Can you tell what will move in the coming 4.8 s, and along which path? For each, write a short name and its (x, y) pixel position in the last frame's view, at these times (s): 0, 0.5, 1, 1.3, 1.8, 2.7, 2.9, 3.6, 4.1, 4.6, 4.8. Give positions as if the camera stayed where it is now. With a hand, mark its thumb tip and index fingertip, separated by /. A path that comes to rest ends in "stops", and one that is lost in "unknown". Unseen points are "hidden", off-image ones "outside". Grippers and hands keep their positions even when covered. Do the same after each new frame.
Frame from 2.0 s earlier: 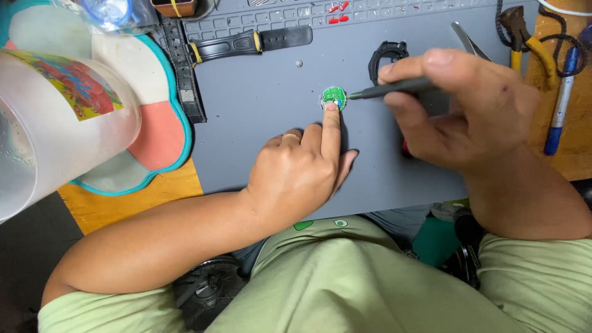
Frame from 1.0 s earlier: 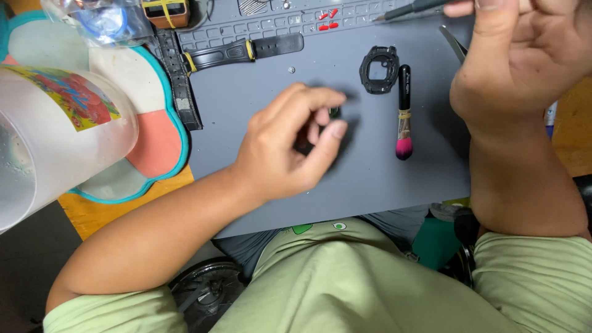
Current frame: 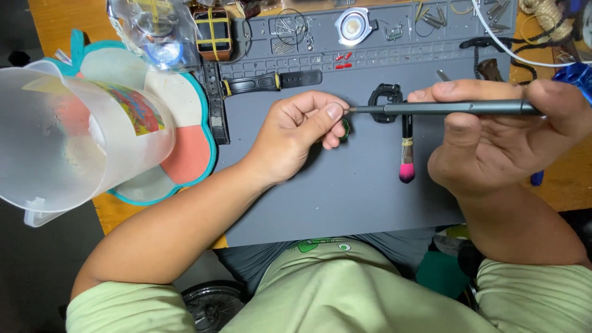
dark gray precision screwdriver: (449, 108) (433, 118) (424, 117) (431, 107) (401, 124) (397, 125) (395, 126) (391, 121) (383, 118) stops
left hand: (336, 110)/(346, 113) (327, 100)/(338, 101) (312, 89)/(345, 95) (364, 184)/(339, 188) (359, 171)/(343, 130) (359, 172)/(344, 129) (360, 172)/(343, 130) (359, 171)/(343, 131) (358, 175)/(343, 133) (358, 179)/(343, 136) (359, 180)/(344, 135)
right hand: (462, 118)/(534, 91) (434, 130)/(501, 126) (431, 123)/(490, 125) (444, 117)/(492, 91) (399, 139)/(419, 121) (395, 140)/(411, 123) (392, 136)/(406, 122) (390, 131)/(403, 108) (366, 130)/(388, 106) (364, 121)/(392, 99) (371, 121)/(384, 103)

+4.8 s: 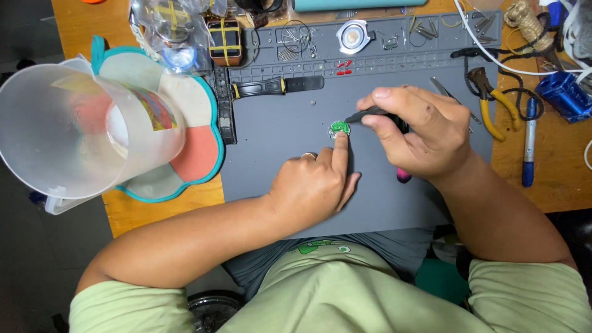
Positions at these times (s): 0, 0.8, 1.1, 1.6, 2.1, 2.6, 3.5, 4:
dark gray precision screwdriver: (377, 111) (379, 115) (380, 113) (382, 112) (382, 113) (378, 116) (373, 117) (432, 54)
right hand: (367, 114)/(380, 94) (371, 118)/(376, 102) (372, 116)/(377, 99) (359, 119)/(386, 99) (375, 120)/(379, 101) (373, 117)/(375, 104) (348, 118)/(378, 110) (453, 47)/(489, 32)

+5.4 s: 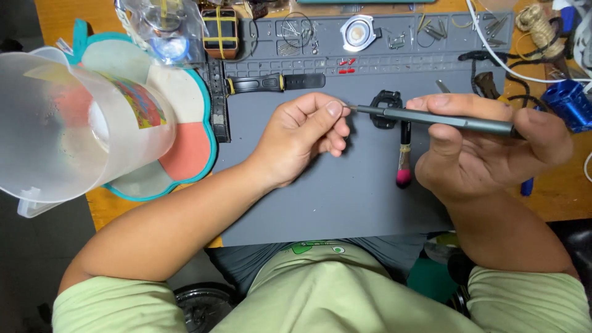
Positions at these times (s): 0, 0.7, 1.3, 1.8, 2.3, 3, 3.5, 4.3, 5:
dark gray precision screwdriver: (439, 119) (467, 118) (465, 123) (464, 127) (463, 128) (461, 124) (459, 123) (433, 113) (391, 131)
left hand: (335, 109)/(346, 114) (348, 126)/(353, 120) (349, 126)/(352, 123) (348, 126)/(354, 125) (349, 125)/(355, 129) (349, 126)/(355, 127) (349, 127)/(353, 126) (372, 194)/(350, 186) (355, 177)/(343, 133)
right hand: (437, 131)/(514, 117) (480, 129)/(558, 99) (472, 129)/(556, 101) (465, 129)/(542, 104) (466, 129)/(538, 106) (465, 123)/(509, 108) (459, 121)/(514, 98) (426, 122)/(475, 97) (384, 141)/(408, 124)

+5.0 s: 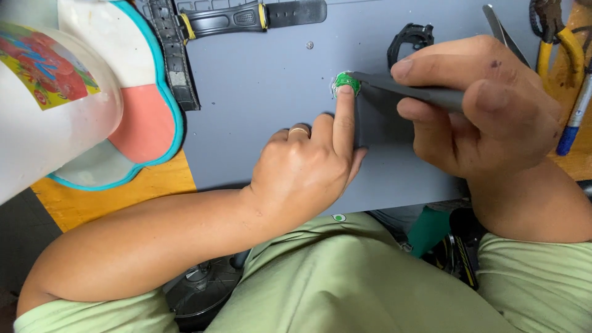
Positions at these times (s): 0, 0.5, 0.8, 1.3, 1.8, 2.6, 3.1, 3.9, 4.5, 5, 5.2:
dark gray precision screwdriver: (435, 95) (433, 91) (432, 93) (421, 80) (416, 76) (422, 68) (410, 77) (418, 69) (414, 75) (416, 76) (425, 74)
right hand: (413, 106)/(482, 91) (410, 108)/(476, 89) (409, 102)/(470, 83) (402, 89)/(443, 63) (415, 92)/(443, 57) (390, 114)/(451, 41) (391, 83)/(431, 62) (374, 85)/(447, 51) (388, 84)/(429, 54) (376, 90)/(434, 57) (386, 92)/(458, 48)

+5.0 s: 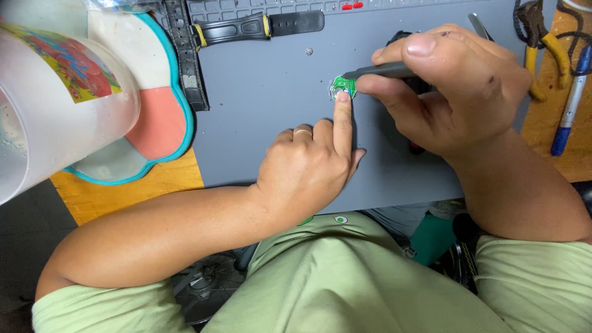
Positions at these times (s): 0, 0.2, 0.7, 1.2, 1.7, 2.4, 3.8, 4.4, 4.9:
dark gray precision screwdriver: (398, 69) (405, 67) (474, 31) (489, 32) (480, 46) (478, 47) (383, 82) (375, 79) (377, 83)
round green watch circuit module: (342, 88) (343, 88) (344, 89) (344, 89) (344, 89) (345, 87) (350, 92) stops
small silver button battery: (308, 51) (308, 51) (308, 51) (308, 51) (308, 51) (308, 51) (308, 51) (347, 86) (348, 92)
left hand: (359, 147)/(344, 95) (359, 144)/(343, 95) (298, 69)/(298, 48) (340, 76)/(336, 79) (338, 82)/(332, 85) (341, 106)/(338, 82) (351, 108)/(325, 83) (353, 111)/(334, 82) (349, 110)/(341, 84)
right hand: (365, 84)/(411, 51) (373, 86)/(428, 42) (454, 36)/outside (468, 41)/outside (463, 64)/(465, 17) (465, 52)/(471, 18) (377, 78)/(363, 69) (360, 76)/(358, 77) (354, 82)/(365, 83)

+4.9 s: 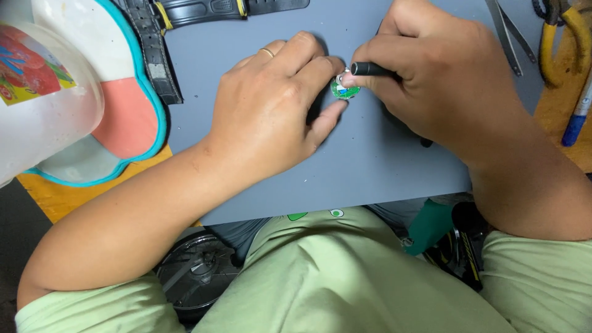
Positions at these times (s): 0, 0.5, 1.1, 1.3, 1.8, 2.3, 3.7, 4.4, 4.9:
dark gray precision screwdriver: (375, 69) (519, 33) (471, 123) (459, 114) (447, 112) (443, 112) (433, 114) (428, 118) (421, 120)
round green watch circuit module: (346, 84) (346, 81) (345, 72) (344, 68) (347, 63) stops
left hand: (342, 102)/(333, 72) (347, 109)/(340, 54) (338, 87)/(339, 57) (338, 83)/(339, 53) (338, 81)/(337, 46) (339, 82)/(332, 54) (340, 81)/(333, 54) (340, 79)/(334, 54) (342, 79)/(338, 50)
right hand: (348, 68)/(361, 69) (539, 49)/(490, 19) (425, 130)/(413, 98) (412, 122)/(419, 98) (402, 115)/(414, 95) (397, 116)/(410, 94) (390, 118)/(405, 94) (388, 124)/(402, 97) (394, 113)/(386, 108)

